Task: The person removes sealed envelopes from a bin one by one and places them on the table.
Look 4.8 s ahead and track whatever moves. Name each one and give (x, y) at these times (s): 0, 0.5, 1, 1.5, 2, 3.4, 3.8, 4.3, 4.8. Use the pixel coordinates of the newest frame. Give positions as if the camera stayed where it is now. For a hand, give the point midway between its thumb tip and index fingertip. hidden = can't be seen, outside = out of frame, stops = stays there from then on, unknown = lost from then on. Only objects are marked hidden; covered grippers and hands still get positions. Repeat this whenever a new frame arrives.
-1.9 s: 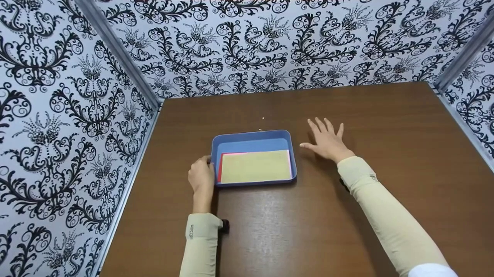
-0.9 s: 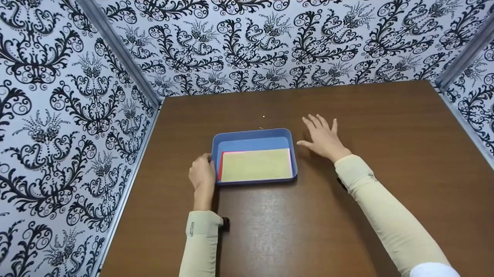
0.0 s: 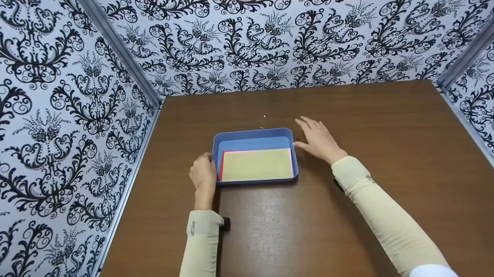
right hand: (297, 134) (292, 134) (286, 138) (282, 143) (279, 151) (275, 161) (274, 161) (274, 152) (278, 144)

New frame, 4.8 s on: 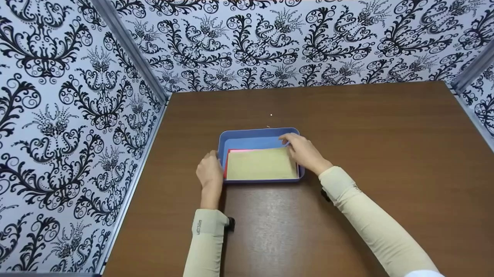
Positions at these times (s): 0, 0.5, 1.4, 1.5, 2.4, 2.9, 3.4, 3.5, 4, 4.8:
right hand: (284, 144) (293, 143) (294, 153) (294, 154) (294, 163) (294, 164) (294, 163) (294, 164) (294, 163) (295, 160)

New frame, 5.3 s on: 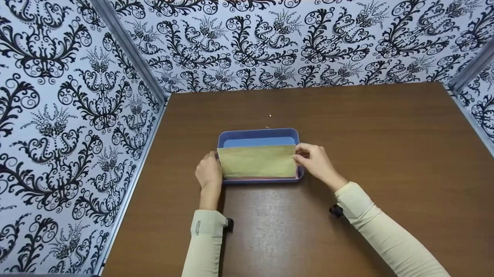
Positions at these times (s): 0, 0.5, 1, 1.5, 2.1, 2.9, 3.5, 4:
tan paper envelope: (258, 162) (259, 159) (259, 157) (258, 155) (258, 153) (258, 149) (258, 146) (259, 143)
right hand: (294, 158) (295, 156) (295, 155) (295, 152) (296, 151) (295, 147) (295, 144) (297, 141)

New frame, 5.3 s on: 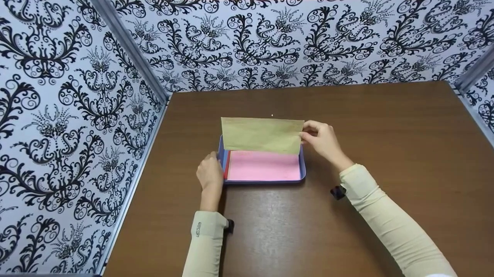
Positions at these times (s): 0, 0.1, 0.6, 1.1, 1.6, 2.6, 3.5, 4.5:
tan paper envelope: (262, 135) (262, 135) (261, 132) (260, 130) (260, 129) (263, 123) (265, 121) (269, 116)
right hand: (301, 135) (301, 134) (301, 132) (299, 131) (299, 130) (300, 127) (302, 125) (305, 119)

